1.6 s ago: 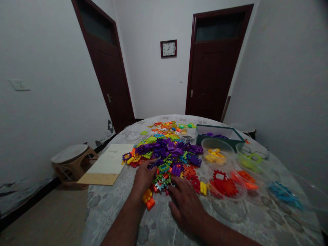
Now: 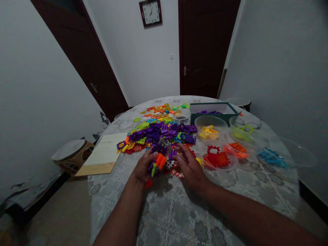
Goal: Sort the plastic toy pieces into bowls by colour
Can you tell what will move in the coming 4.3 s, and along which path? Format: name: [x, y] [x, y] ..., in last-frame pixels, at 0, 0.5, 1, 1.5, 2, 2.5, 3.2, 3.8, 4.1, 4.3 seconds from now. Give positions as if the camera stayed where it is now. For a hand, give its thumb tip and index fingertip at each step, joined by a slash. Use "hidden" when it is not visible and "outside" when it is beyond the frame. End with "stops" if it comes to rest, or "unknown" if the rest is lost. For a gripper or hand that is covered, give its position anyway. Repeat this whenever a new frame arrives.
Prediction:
handful of mixed toy pieces: [160, 161] [162, 161] [159, 158] [166, 160] [170, 161] [167, 162] [168, 161] stops
grey square toy piece: hidden [174, 154] [174, 154] [192, 150] [190, 118] hidden hidden hidden hidden hidden
small grey toy piece: hidden hidden hidden hidden hidden hidden [180, 138] [181, 117] hidden hidden
orange ridged toy piece: [161, 161] [164, 162] [162, 156] [170, 157] [173, 158] [172, 158] [173, 159] [173, 158] [174, 160] [175, 162]
lime green toy piece: [154, 169] [157, 169] [156, 165] [165, 166] [168, 167] [166, 168] [167, 168] [167, 167] [168, 170] [169, 171]
left hand: [159, 153]/[158, 153] [163, 155]/[163, 149] [160, 151]/[156, 147] [168, 151]/[165, 145] [170, 152]/[168, 147] [168, 152]/[169, 148] [169, 153]/[169, 148] [169, 152]/[169, 148] [170, 154]/[172, 148] [171, 155]/[173, 149]
right hand: [178, 157]/[178, 144] [175, 156]/[176, 155] [179, 157]/[180, 158] [200, 151]/[199, 151] [194, 118]/[194, 119] [180, 127]/[179, 127] [179, 138]/[182, 141] [184, 116]/[184, 114] [171, 141]/[171, 143] [168, 143]/[171, 150]

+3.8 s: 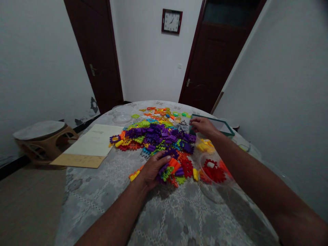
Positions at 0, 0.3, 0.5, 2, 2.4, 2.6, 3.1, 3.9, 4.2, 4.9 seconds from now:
handful of mixed toy pieces: [170, 167] [169, 168] [171, 169] [168, 169] [167, 168] [166, 165] [163, 166] [166, 163] [166, 164] [169, 165]
orange ridged toy piece: [175, 165] [176, 167] [177, 169] [175, 162] [177, 157] [185, 155] [234, 164] hidden hidden hidden
lime green toy piece: [168, 173] [168, 176] [169, 177] [170, 172] [168, 170] [166, 167] [167, 167] [177, 173] [216, 154] hidden
right hand: [188, 124]/[188, 122] [176, 146]/[174, 149] [174, 148]/[175, 155] [177, 165]/[171, 162] [176, 157]/[173, 152] [187, 153]/[184, 149] [238, 160]/[235, 152] [186, 178]/[179, 171] [227, 163]/[220, 154] [237, 160]/[229, 150]

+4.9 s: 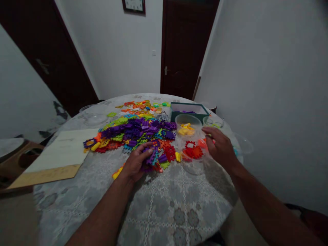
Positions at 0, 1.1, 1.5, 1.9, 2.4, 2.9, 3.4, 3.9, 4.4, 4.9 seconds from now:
blue square toy piece: hidden [181, 157] [227, 137] [228, 149] stops
purple square toy piece: hidden [147, 156] [147, 156] [154, 153] [155, 157] [155, 158] [184, 106] hidden hidden hidden
purple ridged toy piece: hidden hidden hidden hidden hidden hidden hidden [158, 156] [155, 153] [179, 133]
left hand: [154, 151]/[152, 144] [149, 148]/[149, 144] [149, 152]/[151, 144] [157, 153]/[154, 144] [157, 154]/[154, 145] [153, 150]/[154, 144] [154, 150]/[155, 144] [157, 153]/[151, 140] [161, 161]/[157, 142] [149, 144]/[152, 142]
right hand: [207, 137]/[200, 131] [187, 155]/[184, 155] [234, 136]/[232, 138] [244, 140]/[243, 136] [187, 161]/[181, 155] [164, 165]/[156, 164] [189, 112]/[185, 105] [164, 152]/[155, 148] [158, 158]/[154, 155] [181, 133]/[179, 133]

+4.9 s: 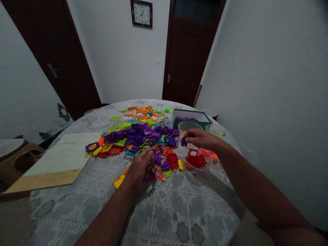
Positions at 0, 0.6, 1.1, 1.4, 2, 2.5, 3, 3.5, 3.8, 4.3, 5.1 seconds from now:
handful of mixed toy pieces: [152, 166] [148, 172] [151, 165] hidden hidden hidden hidden hidden hidden hidden hidden
dark purple toy piece: hidden [149, 172] [154, 163] [172, 143] hidden hidden hidden hidden hidden hidden hidden
handful of mixed toy pieces: hidden hidden hidden hidden hidden [144, 165] [149, 160] [146, 157] [149, 157] [151, 156] [153, 154]
left hand: [154, 151]/[157, 149] [140, 146]/[150, 147] [136, 145]/[150, 147] [132, 144]/[144, 147] [123, 147]/[130, 146] [139, 179]/[126, 161] [148, 175]/[139, 155] unknown
right hand: [186, 140]/[184, 140] [161, 170]/[154, 166] [159, 163]/[153, 160] [179, 141]/[175, 140] [159, 180]/[159, 162] [162, 174]/[156, 165] [160, 165]/[166, 152] [153, 157]/[154, 152] [159, 155]/[155, 150] stops

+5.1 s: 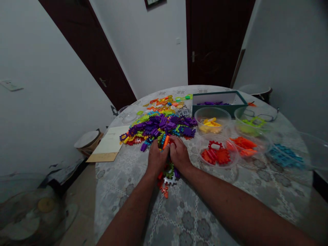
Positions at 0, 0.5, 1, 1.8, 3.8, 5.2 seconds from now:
handful of mixed toy pieces: [165, 143] [163, 141] [152, 142] [154, 146] [158, 147] [158, 146]
blue square toy piece: hidden hidden hidden [165, 146] [281, 157] [281, 157]
yellow ridged toy piece: hidden hidden hidden [156, 141] [163, 144] [190, 118]
left hand: [167, 145]/[163, 141] [166, 138]/[162, 136] [147, 137]/[151, 137] [143, 137]/[149, 135] [152, 140]/[155, 138] [154, 140]/[156, 139]
right hand: [173, 144]/[168, 138] [170, 141]/[165, 136] [152, 140]/[148, 137] [163, 134]/[161, 131] unknown

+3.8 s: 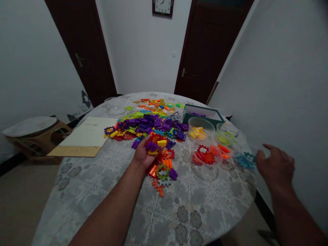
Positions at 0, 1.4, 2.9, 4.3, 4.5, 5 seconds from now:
yellow ridged toy piece: [162, 143] [192, 122] hidden hidden hidden hidden
red square toy piece: hidden hidden [194, 161] [197, 159] [204, 146] hidden
clear bowl of red pieces: [206, 156] [206, 156] [206, 156] [206, 156] [200, 154] [196, 148]
left hand: [151, 137]/[154, 135] [153, 138]/[155, 137] [157, 139]/[157, 139] [160, 140]/[158, 140] stops

